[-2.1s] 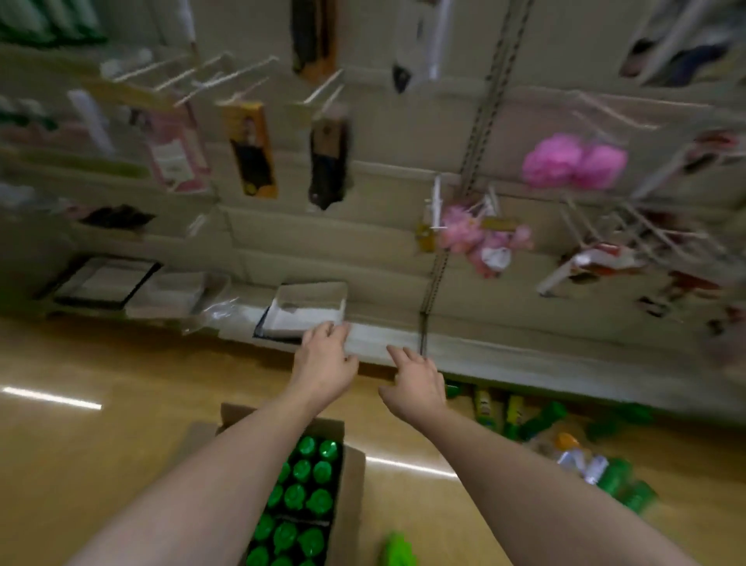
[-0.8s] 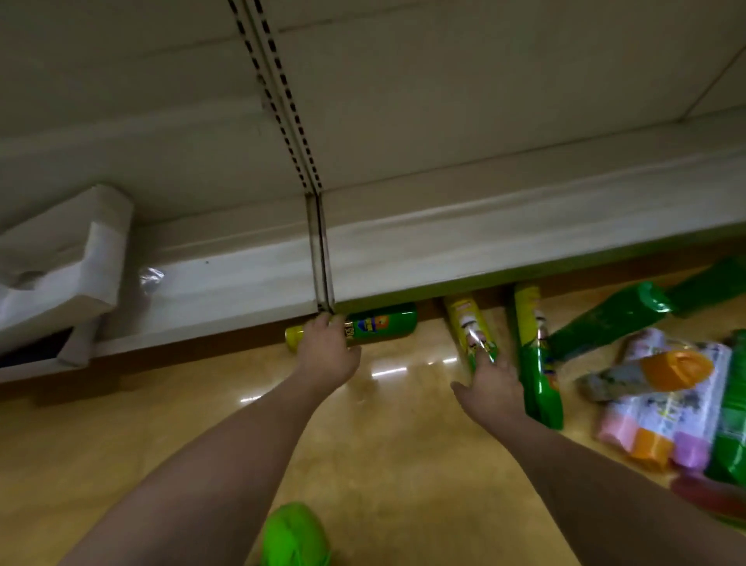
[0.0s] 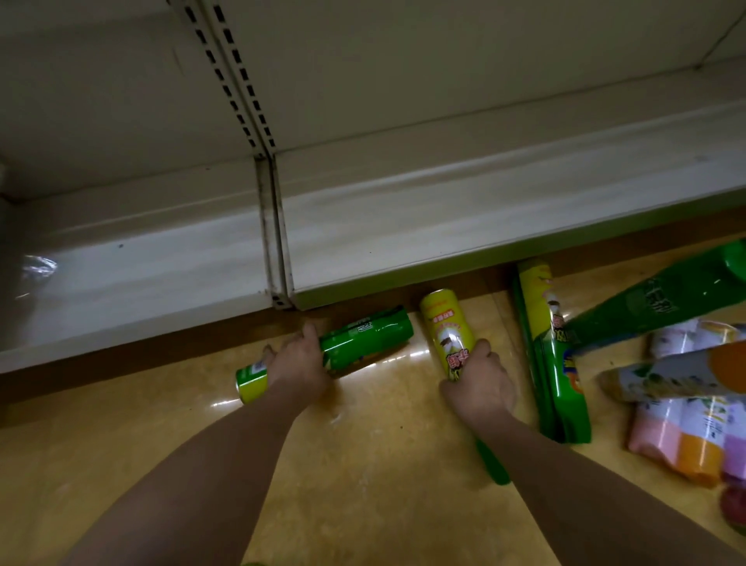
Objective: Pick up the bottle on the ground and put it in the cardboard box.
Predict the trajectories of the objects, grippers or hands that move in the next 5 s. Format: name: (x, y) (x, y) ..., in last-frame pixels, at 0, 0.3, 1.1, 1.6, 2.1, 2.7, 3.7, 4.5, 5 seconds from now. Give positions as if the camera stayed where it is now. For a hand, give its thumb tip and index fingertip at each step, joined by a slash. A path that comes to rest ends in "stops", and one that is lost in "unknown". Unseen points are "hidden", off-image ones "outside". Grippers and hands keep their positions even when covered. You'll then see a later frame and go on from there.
green and yellow spray can: (326, 354) (313, 397) hidden hidden hidden hidden hidden hidden hidden
green and yellow spray can: (464, 379) (470, 429) hidden hidden hidden hidden outside hidden hidden
left hand: (328, 375)/(314, 339) (333, 433)/(311, 381) unknown
right hand: (447, 382)/(475, 357) (431, 414)/(470, 393) unknown

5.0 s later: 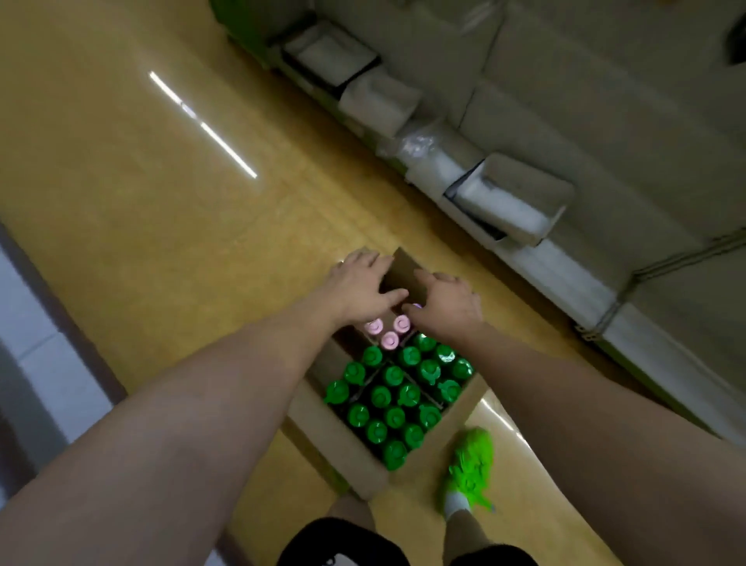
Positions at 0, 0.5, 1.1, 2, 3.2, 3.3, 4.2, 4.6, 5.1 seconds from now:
green spray can with blue label: (709, 477) (709, 477) (709, 477) (709, 477) outside outside hidden hidden hidden
white spray can with orange cap: (718, 516) (718, 516) (718, 516) (718, 516) outside outside hidden hidden hidden
left hand: (406, 287)/(387, 252) outside outside outside outside outside unknown
right hand: (406, 300)/(414, 271) outside outside outside outside outside unknown

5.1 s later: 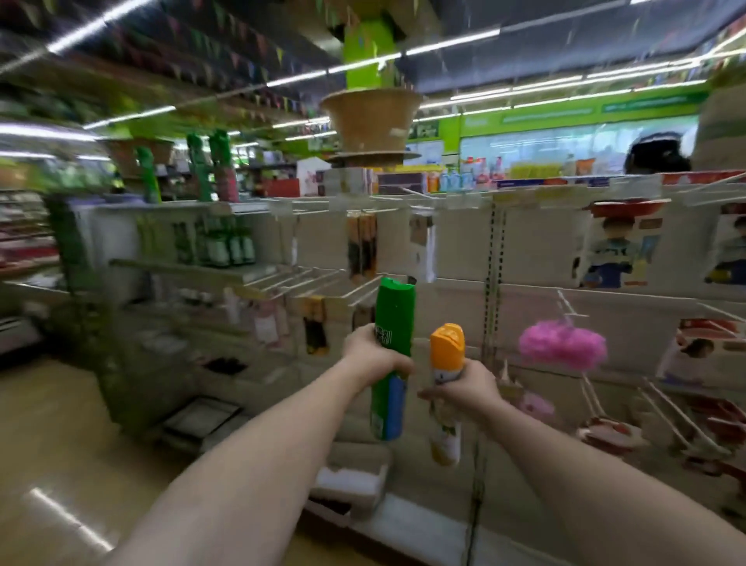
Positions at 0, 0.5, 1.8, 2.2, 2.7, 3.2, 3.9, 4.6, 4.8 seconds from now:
green spray can with blue label: (392, 356) (145, 392) outside outside outside outside (177, 559) hidden hidden
white spray can with orange cap: (445, 392) (222, 404) (174, 557) outside outside outside (212, 526) hidden hidden
left hand: (419, 366)/(398, 341) (199, 388)/(172, 373) outside outside outside outside (215, 463)/(195, 453) (333, 388)/(325, 358) (417, 400)/(410, 365)
right hand: (414, 394)/(437, 383) (204, 413)/(235, 377) outside/(185, 546) outside outside outside (220, 470)/(224, 452) (343, 407)/(360, 369) (427, 423)/(447, 389)

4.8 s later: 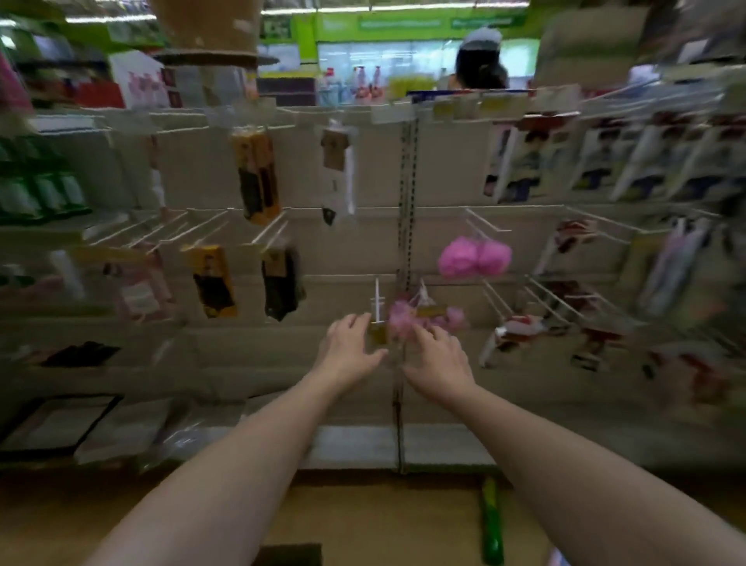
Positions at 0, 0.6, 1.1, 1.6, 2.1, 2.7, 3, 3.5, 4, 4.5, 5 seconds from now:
white spray can with pink cap: hidden (561, 550) (561, 550) (561, 550) (561, 553) (608, 504) (666, 452) (697, 385) (548, 377) (178, 471) outside
green spray can with pink label: hidden outside outside outside outside outside outside outside (638, 396) (282, 448) (124, 502)
left hand: (387, 346)/(367, 311) (597, 382)/(569, 351) (641, 459)/(618, 437) (609, 541)/(593, 519) (577, 546)/(562, 539) (627, 497)/(620, 493) (692, 439)/(680, 447) (737, 377)/(714, 379) (578, 351)/(563, 353) (203, 428)/(193, 433) (33, 541)/(23, 562)
right hand: (403, 366)/(411, 327) (628, 397)/(640, 371) (692, 489)/(717, 495) outside outside (696, 553)/(709, 557) outside outside (608, 393)/(615, 386) (247, 462)/(273, 439) (73, 527)/(123, 494)

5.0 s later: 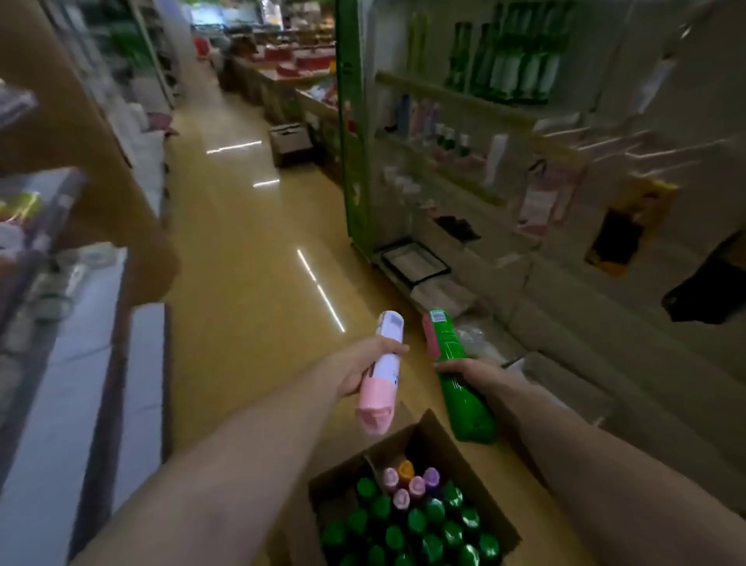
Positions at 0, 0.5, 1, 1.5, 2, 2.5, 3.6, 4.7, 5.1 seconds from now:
white spray can with pink cap: (382, 371) (335, 404) (299, 448) (302, 476) (311, 469) (326, 463) (373, 450) (429, 464) (433, 444)
green spray can with pink label: (457, 376) (402, 397) (320, 442) (333, 461) (337, 455) (345, 458) hidden hidden hidden
left hand: (411, 354)/(397, 357) (351, 394)/(345, 401) (312, 438)/(308, 448) (317, 463)/(312, 471) (326, 457)/(321, 464) (341, 452)/(339, 458) (391, 439)/(379, 449) (436, 472)/(432, 472) (442, 438)/(443, 432)
right hand: (428, 364)/(455, 366) (393, 416)/(402, 403) (326, 477)/(335, 472) (332, 495)/(338, 496) (344, 486)/(350, 487) (334, 493)/(337, 480) (393, 464)/(400, 462) (446, 467)/(449, 466) (454, 456)/(458, 453)

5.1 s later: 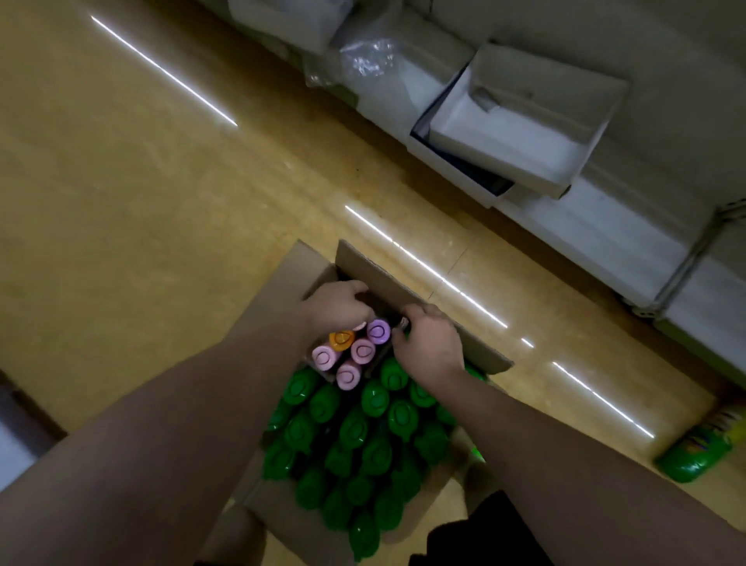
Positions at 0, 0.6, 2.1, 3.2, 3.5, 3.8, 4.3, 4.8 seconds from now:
white spray can with pink cap: (359, 322) outside hidden hidden hidden hidden hidden hidden
left hand: (370, 310)/(370, 289) (477, 484)/(386, 336) unknown
right hand: (398, 328)/(404, 312) (589, 427)/(579, 293) unknown

